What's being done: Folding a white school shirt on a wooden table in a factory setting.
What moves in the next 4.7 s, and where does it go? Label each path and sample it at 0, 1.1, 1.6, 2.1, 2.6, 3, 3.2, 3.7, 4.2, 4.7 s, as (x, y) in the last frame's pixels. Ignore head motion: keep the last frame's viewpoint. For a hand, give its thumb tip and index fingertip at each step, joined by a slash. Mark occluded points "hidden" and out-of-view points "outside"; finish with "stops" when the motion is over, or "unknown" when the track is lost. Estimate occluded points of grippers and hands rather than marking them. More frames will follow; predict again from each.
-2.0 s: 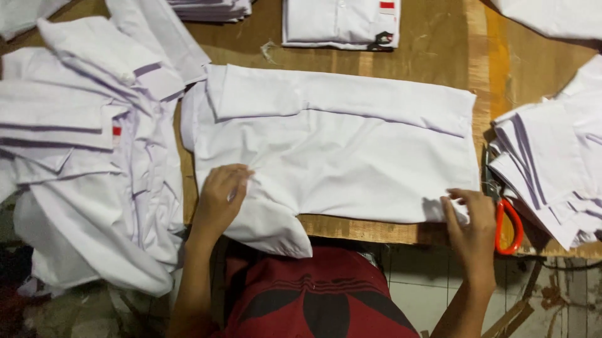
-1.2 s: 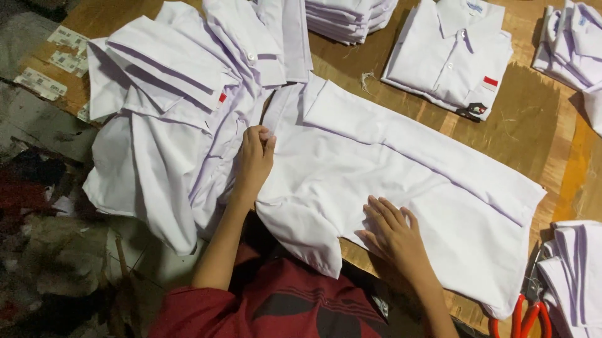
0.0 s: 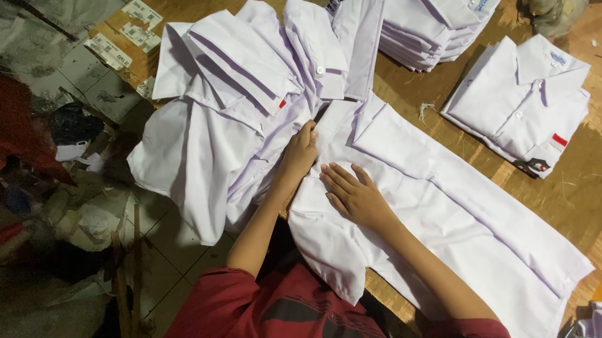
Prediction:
white short-sleeved school shirt: (425, 222) (426, 226) (427, 225) (432, 227) (437, 231) (439, 228) (433, 226) (441, 218) (454, 216) (452, 219)
left hand: (313, 132)/(318, 127) (319, 129)/(318, 125) (320, 127)/(318, 118) (298, 192)/(322, 201) (299, 201)/(309, 205) (298, 182)/(309, 181) (307, 170)/(313, 173) (333, 142)/(326, 146) (335, 145)/(327, 143) (332, 131)/(318, 147)
right hand: (327, 194)/(320, 173) (311, 207)/(306, 178) (311, 221)/(301, 201) (417, 283)/(408, 261) (452, 324)/(452, 305) outside/(478, 320) outside/(505, 328) (539, 311)/(541, 315) outside (574, 333)/(562, 337)

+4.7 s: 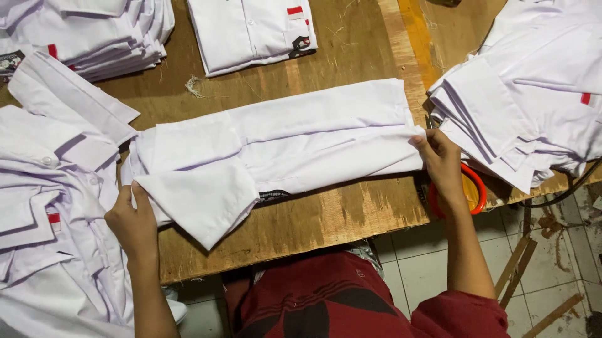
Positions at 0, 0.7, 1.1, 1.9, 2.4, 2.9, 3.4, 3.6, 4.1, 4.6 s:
white short-sleeved school shirt: (277, 150) (275, 152) (276, 152) (276, 155) (275, 156) (272, 157) stops
left hand: (133, 185)/(138, 206) (151, 189)/(138, 188) (161, 201)/(138, 169) (151, 190)/(144, 182) (151, 181)/(153, 191) (139, 182)/(147, 195) (209, 197)/(209, 184) (211, 204)/(211, 177) (253, 213)/(243, 203) (239, 236)/(236, 236)
right hand: (415, 136)/(415, 144) (416, 176)/(425, 153) (410, 146)/(419, 142) (304, 205)/(297, 181) (226, 116)/(237, 106) (267, 177)/(271, 163) (247, 210)/(241, 196) (247, 213)/(244, 209) (265, 208)/(259, 203) (270, 191)/(266, 187)

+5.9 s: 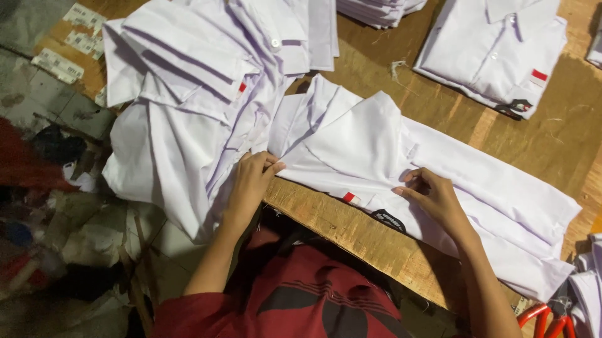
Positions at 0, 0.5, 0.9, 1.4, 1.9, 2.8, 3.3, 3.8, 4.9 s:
left hand: (287, 165)/(278, 165) (269, 153)/(266, 144) (272, 157)/(271, 144) (274, 148)/(274, 146) (307, 153)/(297, 145) (347, 156)/(326, 160) (328, 133)/(324, 137) (335, 126)/(327, 130) (389, 187)/(379, 170)
right hand: (394, 192)/(404, 183) (320, 187)/(312, 167) (273, 178)/(271, 168) (300, 177)/(293, 169) (394, 153)/(410, 148) (359, 206)/(352, 197) (381, 197)/(373, 182) (375, 165)/(377, 170) (482, 238)/(496, 239)

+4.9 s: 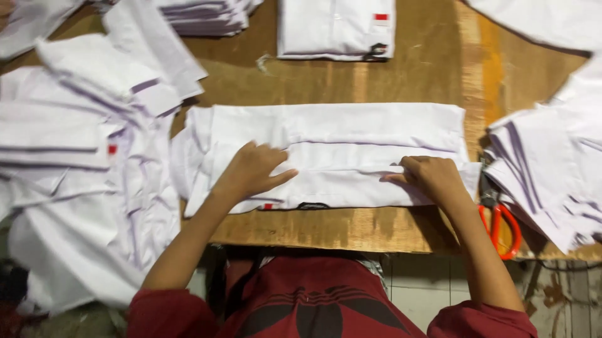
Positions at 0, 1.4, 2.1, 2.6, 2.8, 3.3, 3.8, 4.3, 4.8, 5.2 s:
left hand: (296, 172)/(283, 161) (335, 206)/(349, 182) (332, 200)/(348, 181) (335, 208)/(351, 185) (341, 206)/(354, 178) (345, 174)/(341, 138) stops
right hand: (398, 175)/(410, 171) (431, 199)/(425, 172) (451, 206)/(451, 182) (458, 211)/(439, 182) (454, 194)/(444, 178) (441, 143)/(446, 122) (502, 130)/(500, 117) (471, 147)/(474, 130) (480, 154)/(472, 138) (479, 177)/(469, 162)

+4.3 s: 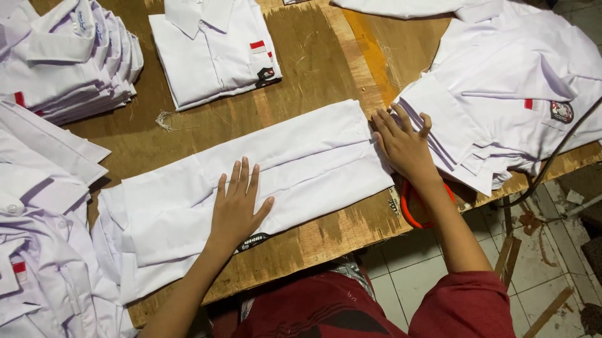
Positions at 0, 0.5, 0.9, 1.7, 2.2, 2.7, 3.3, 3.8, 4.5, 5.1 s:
left hand: (272, 199)/(257, 167) (272, 198)/(257, 165) (272, 199)/(258, 166) (362, 176)/(349, 147) (380, 156)/(368, 150) (385, 151)/(373, 155) (365, 148)/(368, 124) (365, 151)/(370, 128) (307, 189)/(305, 167) (305, 217)/(306, 192)
right hand: (376, 133)/(373, 116) (385, 136)/(375, 124) (393, 156)/(382, 145) (389, 171)/(392, 167) (384, 185)/(390, 156) (381, 181)/(386, 156) (384, 174)/(387, 168) (381, 178)/(378, 161) (362, 163)/(364, 157) (327, 186)/(314, 165)

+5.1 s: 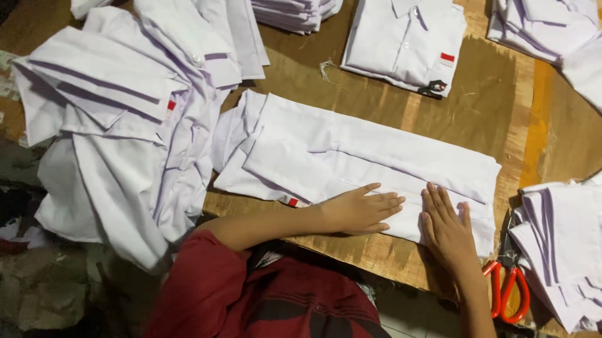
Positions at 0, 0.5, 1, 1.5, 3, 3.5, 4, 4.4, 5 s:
white short-sleeved school shirt: (356, 171) (360, 170) (356, 174) (354, 177) (373, 175) (362, 171) (359, 168) (360, 167) (372, 172)
left hand: (389, 227)/(402, 208) (248, 153)/(241, 134) (229, 172)/(221, 182) (222, 167)/(226, 162) (235, 162)/(242, 165) (233, 184)/(233, 169) (238, 185)/(234, 176) (242, 174)/(240, 164) (262, 95)/(268, 89)
right hand: (424, 216)/(424, 191) (363, 184)/(357, 171) (288, 157)/(302, 155) (245, 169)/(237, 142) (297, 163)/(282, 148) (242, 141)/(260, 143) (249, 144)/(246, 137) (252, 170)/(240, 140) (275, 98)/(277, 97)

